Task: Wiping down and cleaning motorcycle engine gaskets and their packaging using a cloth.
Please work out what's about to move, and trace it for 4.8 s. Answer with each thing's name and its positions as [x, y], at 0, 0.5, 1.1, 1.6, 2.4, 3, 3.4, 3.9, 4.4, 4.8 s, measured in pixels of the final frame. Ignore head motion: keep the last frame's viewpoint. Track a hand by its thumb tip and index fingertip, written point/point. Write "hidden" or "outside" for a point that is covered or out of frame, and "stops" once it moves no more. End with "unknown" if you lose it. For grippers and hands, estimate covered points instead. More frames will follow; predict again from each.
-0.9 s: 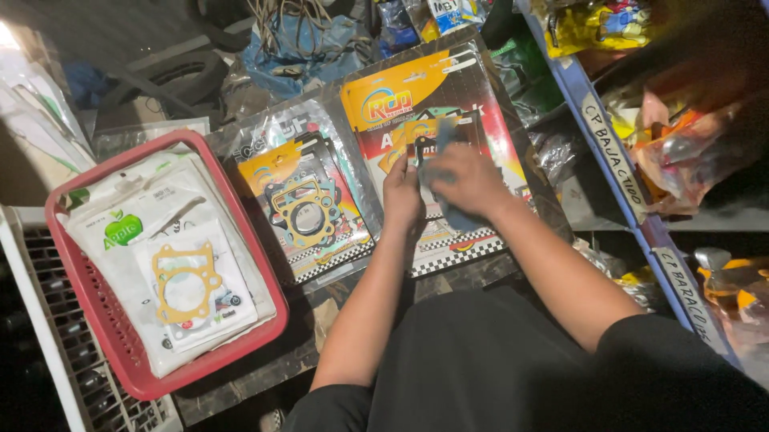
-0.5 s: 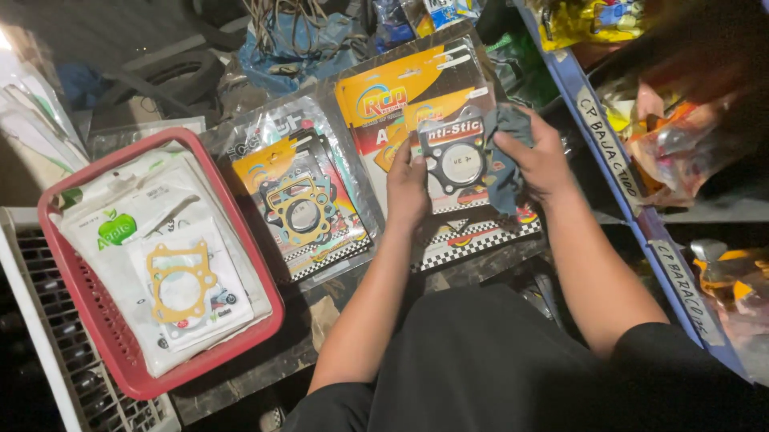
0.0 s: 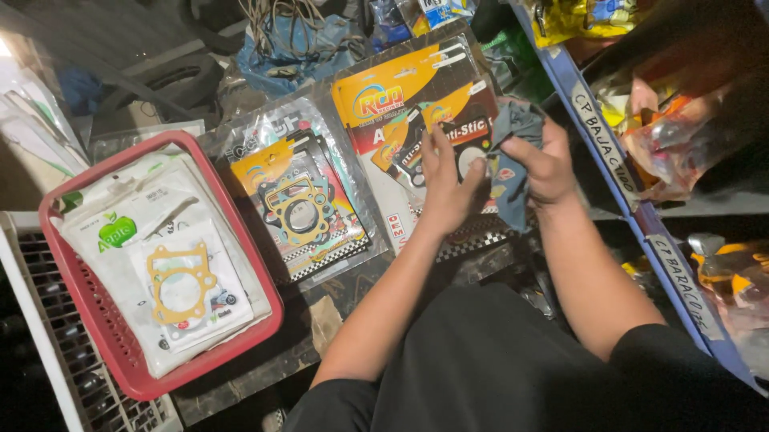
blue-grey cloth: [514, 158] [448, 162] [441, 132] [409, 151] [463, 156] [464, 138] [448, 135] [434, 192] [456, 173] [482, 150]
small Anti-Stick black gasket pack: [466, 146] [434, 166] [439, 172] [444, 185] [444, 174] [440, 167] [437, 164] [439, 157] [432, 159] [439, 162]
left hand: [485, 156]/[436, 124] [433, 165]/[428, 142] [428, 175]/[420, 152] [433, 179]/[421, 156] [433, 176]/[424, 153] [418, 157]/[414, 145] [408, 152]/[406, 141] stops
right hand: [501, 138]/[505, 116] [440, 157]/[449, 129] [435, 134]/[433, 119] [404, 161]/[402, 147] [453, 145]/[464, 131] [457, 151]/[465, 136] [446, 160]/[450, 142] [433, 205]/[435, 194] [463, 184]/[458, 168] [477, 161]/[483, 142]

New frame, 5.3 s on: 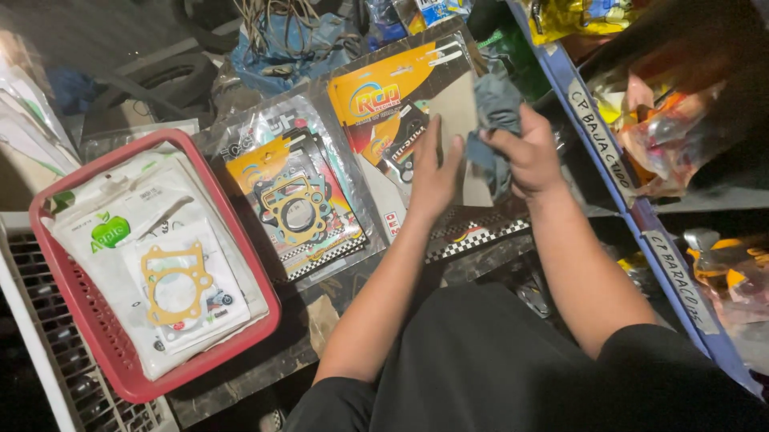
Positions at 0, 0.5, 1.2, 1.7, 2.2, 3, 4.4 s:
blue-grey cloth: [495, 130] [454, 147] [417, 121] [416, 191] [455, 195] [460, 195] [390, 183]
small Anti-Stick black gasket pack: [466, 142] [423, 166] [421, 163] [428, 165] [429, 163] [429, 165] [333, 177]
left hand: [459, 133]/[437, 115] [374, 154]/[400, 139] [381, 147]/[408, 136] [381, 145]/[399, 138] [386, 145]/[413, 136] [385, 144]/[417, 138] [340, 210]/[313, 185]
right hand: [483, 137]/[487, 114] [448, 163]/[453, 146] [412, 120]/[419, 110] [416, 210]/[407, 190] [452, 207]/[442, 192] [462, 207]/[455, 185] [370, 164]/[361, 155]

